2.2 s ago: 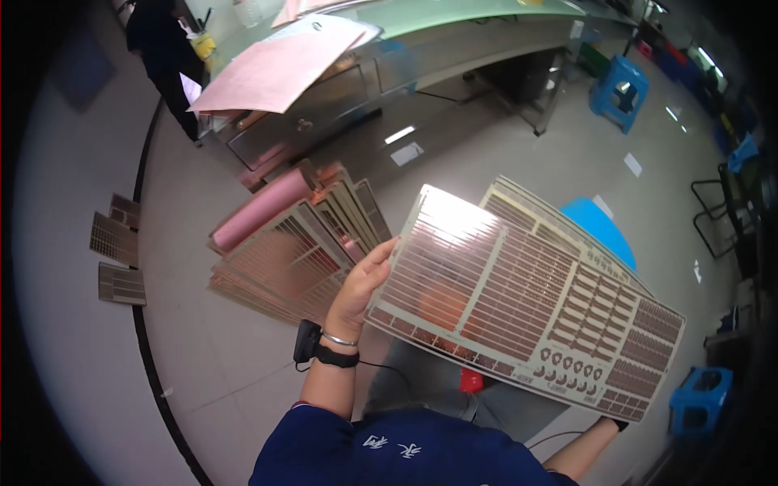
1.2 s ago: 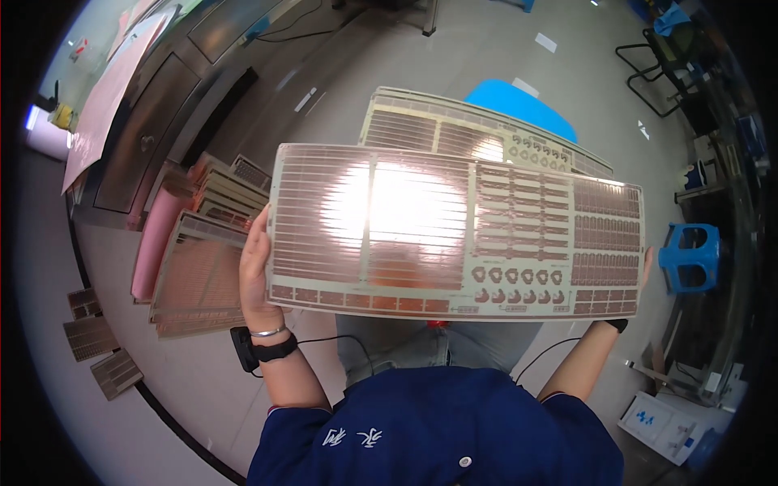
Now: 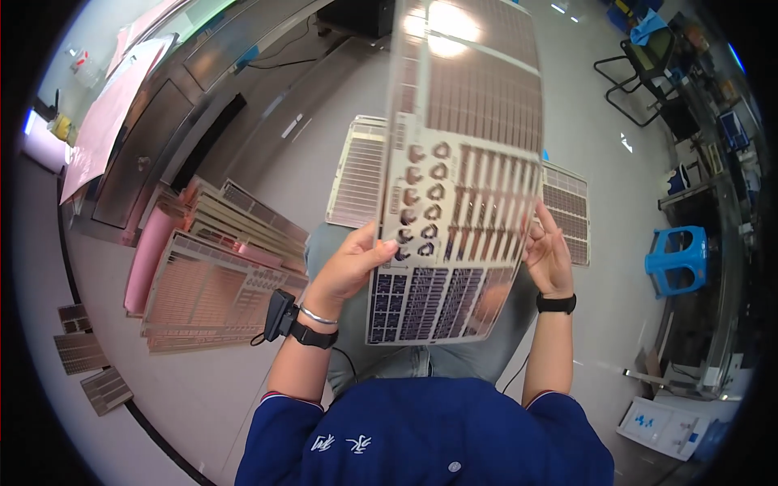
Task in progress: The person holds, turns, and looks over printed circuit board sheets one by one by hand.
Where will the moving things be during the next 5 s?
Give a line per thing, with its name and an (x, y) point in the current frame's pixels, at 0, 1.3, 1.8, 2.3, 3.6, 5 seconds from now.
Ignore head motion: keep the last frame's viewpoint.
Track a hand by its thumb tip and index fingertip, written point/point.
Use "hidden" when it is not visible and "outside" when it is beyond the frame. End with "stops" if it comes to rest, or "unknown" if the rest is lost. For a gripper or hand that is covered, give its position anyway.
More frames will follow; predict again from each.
copper circuit board sheet: (464, 164) (455, 240) (449, 243) (445, 237) (428, 235) (458, 260)
left hand: (393, 243)/(403, 213) (275, 244)/(282, 238) (254, 245)/(261, 235) (248, 248)/(256, 237) (254, 240)/(271, 222) (299, 255)/(290, 222)
right hand: (559, 228)/(534, 201) (630, 271)/(622, 254) (613, 260)/(602, 250) (608, 258)/(598, 246) (621, 260)/(612, 248) (628, 262)/(624, 245)

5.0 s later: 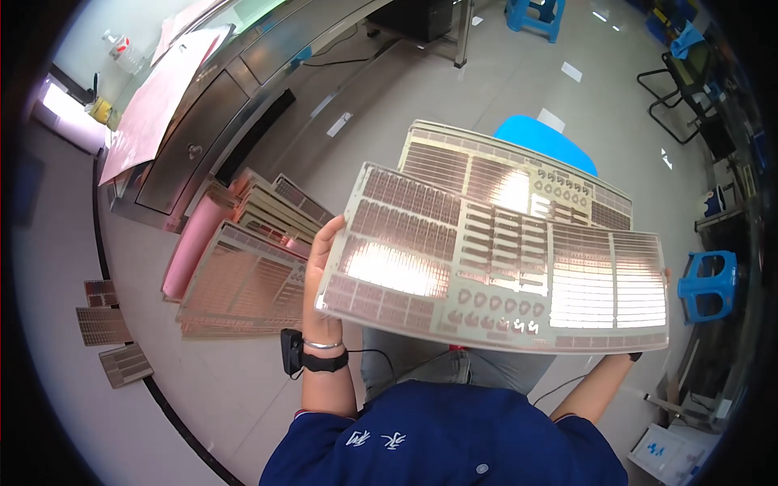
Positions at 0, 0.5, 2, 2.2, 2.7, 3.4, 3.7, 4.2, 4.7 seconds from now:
copper circuit board sheet: (504, 270) (506, 259) (443, 256) (444, 254) (380, 301) (256, 258) stops
copper circuit board sheet: (517, 185) (517, 185) (517, 185) (517, 185) (517, 185) (517, 185) (517, 185) (520, 177) (549, 165)
left hand: (349, 254)/(342, 221) (351, 259)/(346, 230) (327, 275)/(341, 260) (302, 279)/(312, 264) (295, 298)/(296, 281) (301, 275)/(311, 269) (341, 219)/(345, 210) (398, 180)/(395, 166) (389, 175)/(392, 165)
right hand: (663, 283)/(660, 266) (654, 263)/(644, 244) (621, 260)/(635, 240) (605, 244)/(618, 223) (444, 250)/(429, 243) (476, 250)/(461, 238) (618, 241)/(629, 232) (624, 260)/(619, 259) (648, 271)/(644, 264)

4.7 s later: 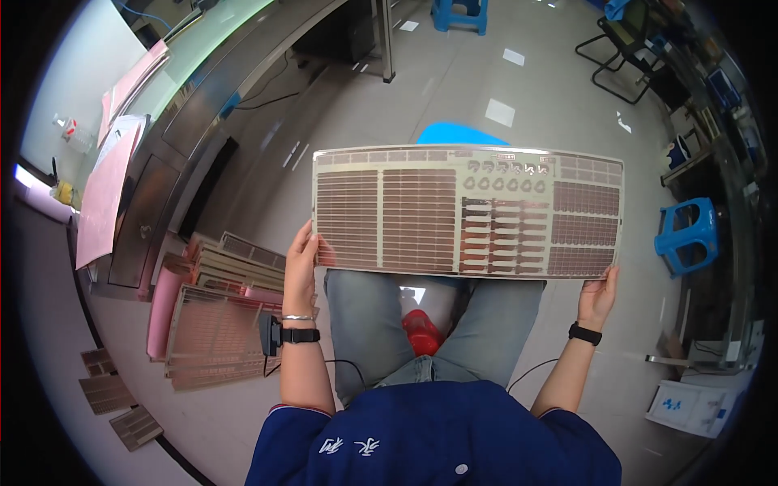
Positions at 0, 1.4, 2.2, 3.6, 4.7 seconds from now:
copper circuit board sheet: (464, 215) (470, 228) (513, 212) (512, 248) (443, 179)
left hand: (315, 235)/(319, 222) (288, 247)/(298, 260) (260, 257)/(270, 267) (246, 258)/(241, 237) (404, 254)/(401, 224)
right hand: (617, 268)/(612, 263) (649, 270)/(638, 259) (645, 258)/(624, 238) (627, 249)/(628, 242) (580, 261)/(548, 249)

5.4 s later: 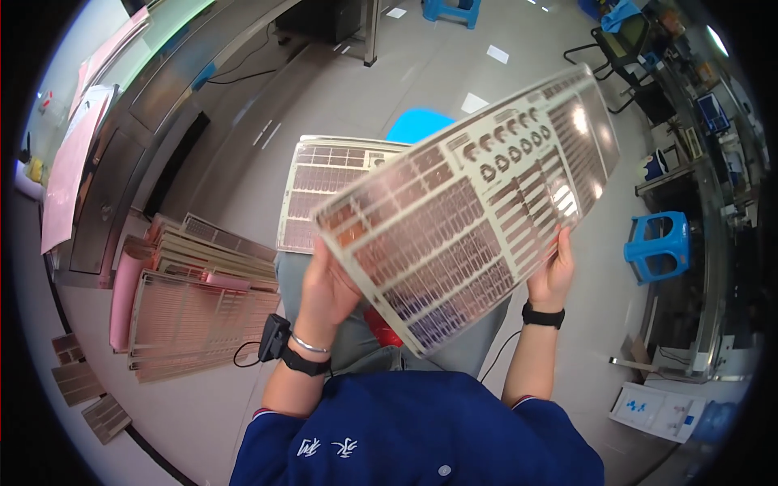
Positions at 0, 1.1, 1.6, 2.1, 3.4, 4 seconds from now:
copper circuit board sheet: (480, 207) (471, 236) (458, 234) (436, 236) (459, 242) (462, 242)
left hand: (319, 236)/(352, 212) (310, 236)/(326, 218) (278, 238)/(282, 218) (250, 240)/(253, 225) (241, 236)/(246, 225) (238, 235)/(244, 225)
right hand: (567, 229)/(552, 213) (628, 281)/(622, 269) (631, 278)/(621, 266) (619, 277)/(609, 261) (610, 262)/(600, 250) (614, 255)/(604, 242)

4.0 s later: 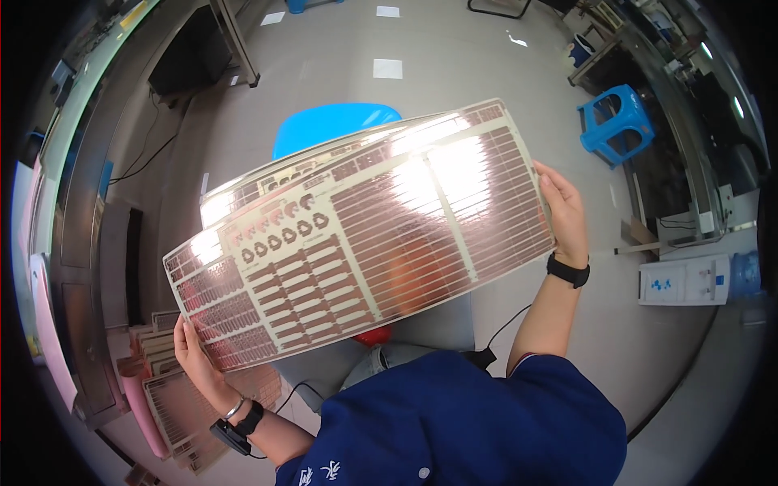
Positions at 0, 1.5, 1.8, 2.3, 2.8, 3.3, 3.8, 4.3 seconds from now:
copper circuit board sheet: (353, 245) (361, 251) (362, 249) (354, 249) (352, 256) (337, 263) (338, 259) (362, 247)
left hand: (185, 323)/(187, 311) (209, 335)/(197, 307) (210, 331)/(196, 309) (206, 330)/(193, 310) (196, 342)/(184, 321) (175, 353)/(162, 324) (190, 354)/(165, 336) (191, 356)/(175, 331)
right hand: (544, 175)/(528, 164) (566, 183)/(553, 161) (579, 181)/(567, 156) (584, 179)/(569, 158) (576, 167)/(553, 154) (564, 174)/(559, 154) (550, 179)/(555, 159) (548, 182)/(544, 164)

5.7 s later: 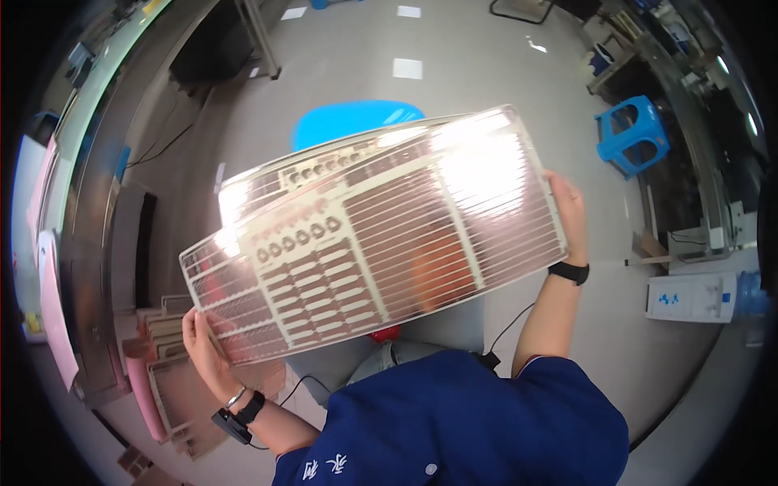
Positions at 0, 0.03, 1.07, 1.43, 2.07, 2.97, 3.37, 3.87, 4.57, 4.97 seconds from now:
copper circuit board sheet: (371, 243) (369, 244) (305, 261) (326, 286) (289, 412) (195, 383) stops
copper circuit board sheet: (334, 164) (334, 164) (334, 164) (334, 164) (334, 164) (334, 164) (351, 193) (348, 183) (324, 239) (331, 226)
left hand: (198, 312)/(202, 306) (200, 312)/(203, 305) (196, 315)/(198, 289) (229, 364)/(215, 351) (283, 410)/(280, 397) (247, 300)/(245, 285) (252, 266)/(246, 249) (249, 271)/(246, 255) (207, 298)/(230, 284) (206, 316)/(236, 295)
right hand: (555, 178)/(536, 176) (556, 178)/(538, 177) (572, 189)/(549, 183) (577, 153)/(570, 135) (318, 421)/(302, 441) (531, 166)/(540, 160) (540, 170)/(537, 179) (591, 156)/(582, 151) (606, 146)/(596, 151) (608, 152)/(594, 144)

